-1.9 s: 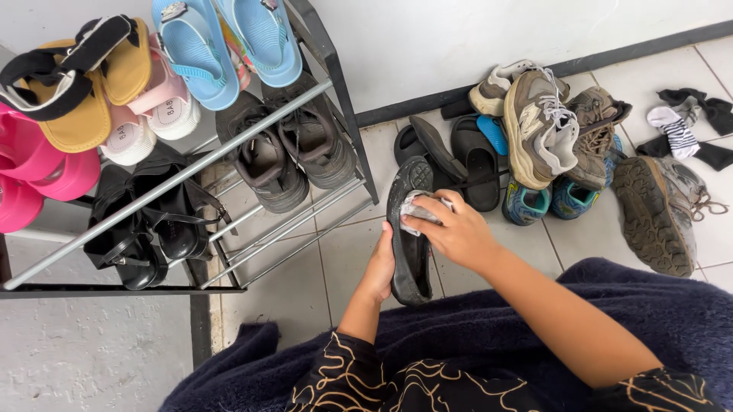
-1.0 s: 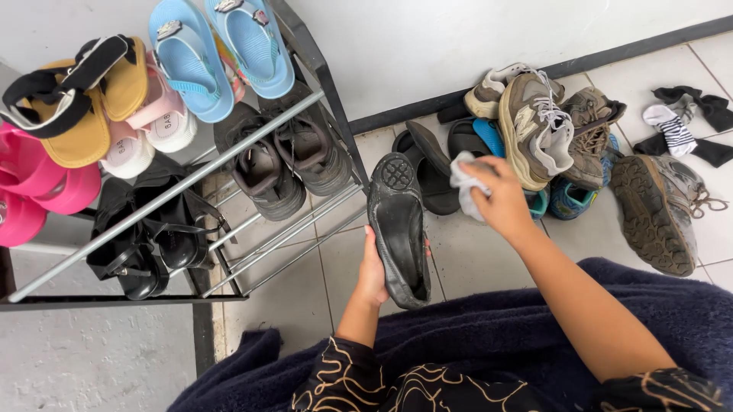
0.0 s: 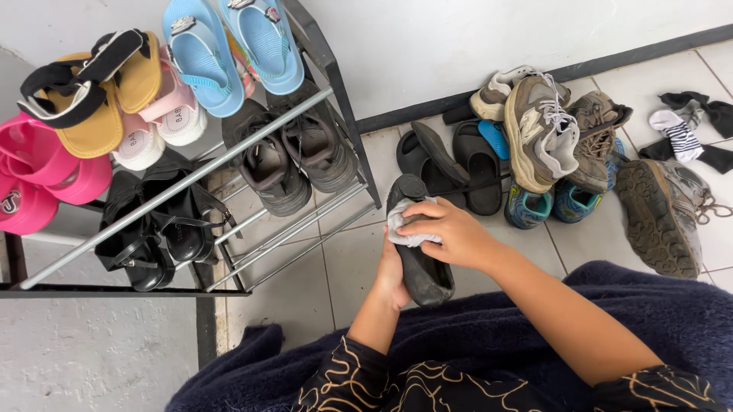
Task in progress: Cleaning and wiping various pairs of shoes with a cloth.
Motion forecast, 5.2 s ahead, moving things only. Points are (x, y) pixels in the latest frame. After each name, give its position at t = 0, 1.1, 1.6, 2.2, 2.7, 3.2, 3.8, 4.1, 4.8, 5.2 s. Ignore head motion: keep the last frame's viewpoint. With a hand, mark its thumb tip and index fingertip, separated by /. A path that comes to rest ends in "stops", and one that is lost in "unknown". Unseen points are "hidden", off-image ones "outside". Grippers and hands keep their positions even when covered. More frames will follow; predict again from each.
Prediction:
black flat shoe: (419, 245) (416, 236) (405, 229) (423, 249) (401, 236) (406, 230) (413, 238) (408, 216) (393, 220) (410, 222)
white cleaning cloth: (408, 225) (417, 213) (426, 245) (441, 168) (416, 205) (427, 195) (453, 178) (427, 204) (414, 235) (419, 226)
left hand: (383, 227)/(424, 226) (387, 223)/(416, 221) (376, 222)/(404, 221) (392, 231)/(436, 242) (371, 222)/(414, 223) (406, 226)/(407, 214) (411, 247)/(434, 220) (406, 211)/(413, 203) (398, 231)/(389, 219) (411, 249)/(401, 215)
right hand: (425, 244)/(400, 234) (423, 234)/(403, 215) (439, 259)/(413, 249) (459, 174)/(443, 145) (432, 239)/(413, 233) (439, 212)/(419, 190) (458, 195)/(444, 173) (445, 212)/(430, 187) (425, 258)/(405, 248) (433, 241)/(412, 219)

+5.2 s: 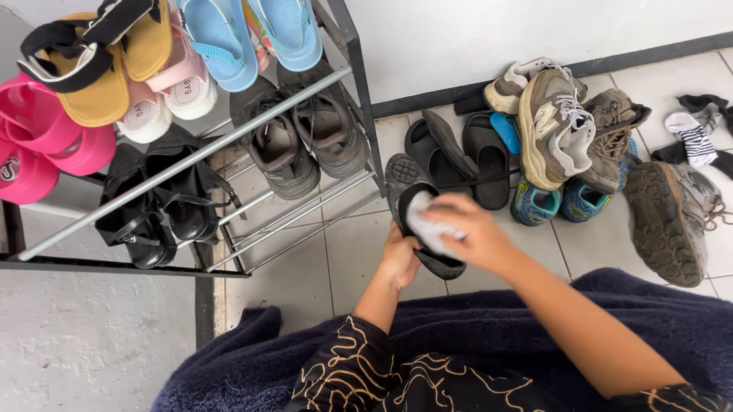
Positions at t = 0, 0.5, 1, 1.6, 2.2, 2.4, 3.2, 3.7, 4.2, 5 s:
black flat shoe: (418, 217) (419, 223) (424, 218) (436, 254) (444, 198) (449, 203) (431, 209) (437, 193) (431, 208) (421, 188)
white cleaning cloth: (431, 223) (426, 241) (434, 226) (475, 198) (517, 176) (522, 175) (444, 192) (409, 236) (462, 183) (405, 243)
left hand: (418, 245)/(409, 210) (417, 258)/(408, 210) (423, 250)/(412, 202) (409, 268)/(431, 232) (366, 209)/(411, 223) (378, 211)/(410, 215) (413, 237)/(406, 217) (401, 227)/(400, 209) (406, 231)/(405, 214) (385, 218)/(389, 214)
right hand: (444, 239)/(424, 216) (429, 260)/(415, 241) (433, 232)/(430, 209) (466, 201)/(464, 174) (510, 181)/(514, 145) (514, 180)/(512, 144) (443, 212)/(432, 196) (415, 255)/(402, 242) (458, 202)/(456, 180) (414, 265)/(394, 254)

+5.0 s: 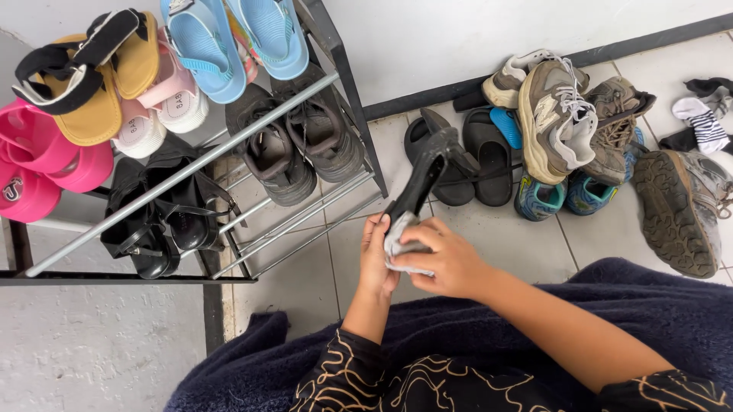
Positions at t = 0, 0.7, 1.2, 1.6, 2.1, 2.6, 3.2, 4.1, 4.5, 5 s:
black flat shoe: (419, 187) (420, 190) (431, 194) (439, 189) (445, 187) (436, 184) (433, 185) (428, 182) (425, 178) (415, 178)
white cleaning cloth: (403, 244) (426, 254) (413, 247) (457, 194) (434, 243) (431, 240) (459, 180) (446, 203) (433, 197) (433, 185)
left hand: (383, 218)/(387, 214) (388, 217)/(392, 219) (391, 226)/(409, 222) (394, 221)/(413, 219) (394, 218)/(402, 220) (391, 217)/(396, 220) (394, 221)/(395, 217) (384, 224)/(383, 218) (369, 223)/(377, 218) (359, 217)/(369, 212)
right hand: (413, 265)/(392, 255) (446, 275)/(428, 270) (427, 270)/(405, 259) (464, 213)/(452, 188) (438, 254)/(426, 242) (428, 254)/(418, 232) (453, 204)/(450, 183) (448, 222)/(447, 174) (430, 217)/(428, 196) (435, 208)/(426, 182)

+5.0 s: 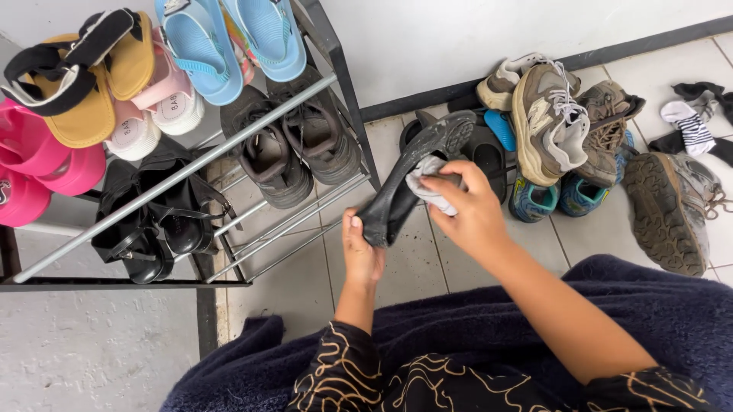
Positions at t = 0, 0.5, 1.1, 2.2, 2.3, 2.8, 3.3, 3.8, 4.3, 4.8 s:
black flat shoe: (412, 177) (440, 188) (434, 185) (446, 197) (453, 199) (428, 181) (407, 177) (431, 177) (426, 172) (429, 183)
white cleaning cloth: (431, 184) (419, 243) (416, 241) (424, 248) (426, 252) (428, 196) (443, 197) (421, 237) (416, 240) (442, 183)
left hand: (357, 217)/(367, 212) (383, 212)/(389, 214) (376, 211)/(382, 213) (386, 217)/(399, 214) (391, 219)/(403, 217) (369, 212)/(391, 206) (350, 210)/(370, 201) (368, 213)/(388, 206) (366, 214)/(383, 201) (370, 217)/(393, 212)
right hand: (433, 207)/(424, 181) (420, 252)/(404, 243) (424, 254)/(404, 242) (428, 261)/(413, 248) (434, 262)/(416, 252) (440, 230)/(416, 206) (451, 214)/(435, 191) (425, 248)/(408, 230) (416, 254)/(404, 234) (445, 210)/(431, 177)

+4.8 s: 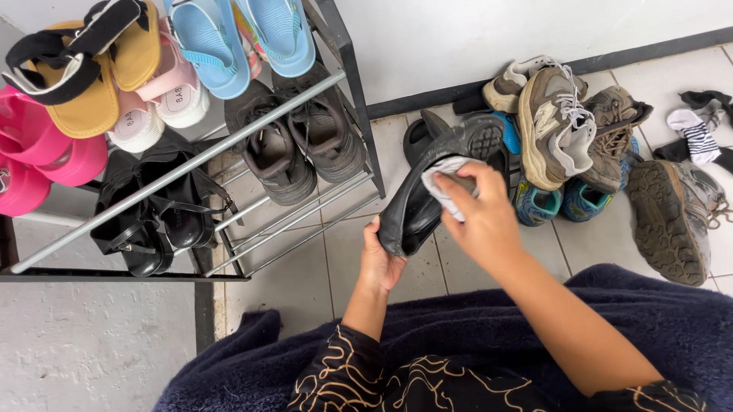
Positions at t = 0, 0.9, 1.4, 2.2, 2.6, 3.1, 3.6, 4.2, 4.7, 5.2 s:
black flat shoe: (433, 183) (452, 197) (437, 178) (426, 169) (401, 166) (442, 182) (445, 178) (422, 204) (415, 205) (408, 230)
white cleaning cloth: (448, 184) (429, 251) (419, 246) (445, 212) (452, 245) (495, 185) (488, 189) (477, 165) (390, 253) (450, 191)
left hand: (373, 215)/(396, 211) (390, 218)/(406, 215) (371, 211)/(388, 201) (365, 211)/(400, 200) (361, 212)/(391, 199) (386, 213)/(418, 215) (425, 249)/(411, 222) (341, 221)/(378, 246) (334, 220)/(369, 247) (361, 210)/(404, 205)
right hand: (449, 211)/(437, 178) (446, 253)/(426, 253) (417, 255)/(402, 236) (451, 229)/(435, 196) (454, 247)/(431, 222) (502, 167)/(495, 132) (481, 169)/(487, 151) (483, 161)/(487, 139) (401, 271)/(383, 259) (444, 191)/(444, 168)

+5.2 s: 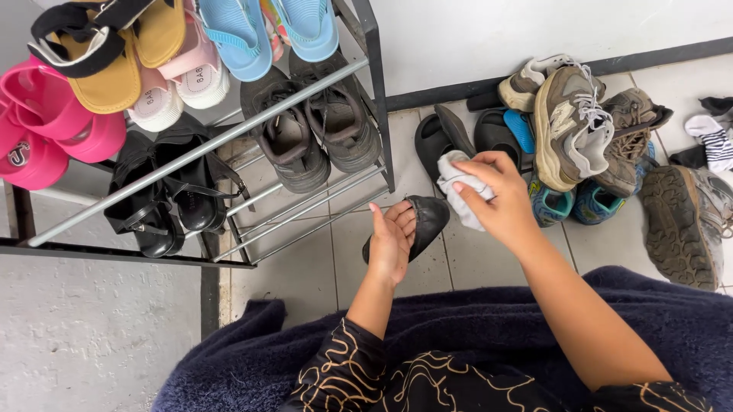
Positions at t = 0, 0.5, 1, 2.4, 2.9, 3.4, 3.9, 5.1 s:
black flat shoe: (417, 227) (411, 204) (395, 233) (423, 215) (427, 191) (416, 165) (434, 212) (480, 205)
white cleaning cloth: (463, 188) (428, 249) (442, 195) (455, 197) (518, 166) (427, 231) (532, 158) (540, 165)
left hand: (370, 204)/(413, 201) (357, 202)/(394, 185) (388, 214)/(428, 190) (396, 233)/(392, 239) (351, 207)/(374, 198) (365, 210)/(382, 196) (398, 231)/(392, 240) (473, 284)/(446, 247)
right hand: (457, 188)/(457, 164) (436, 266)/(416, 251) (441, 222)/(427, 200) (453, 217)/(446, 195) (520, 157)/(527, 135) (425, 254)/(417, 241) (533, 152)/(539, 125) (527, 168)/(527, 133)

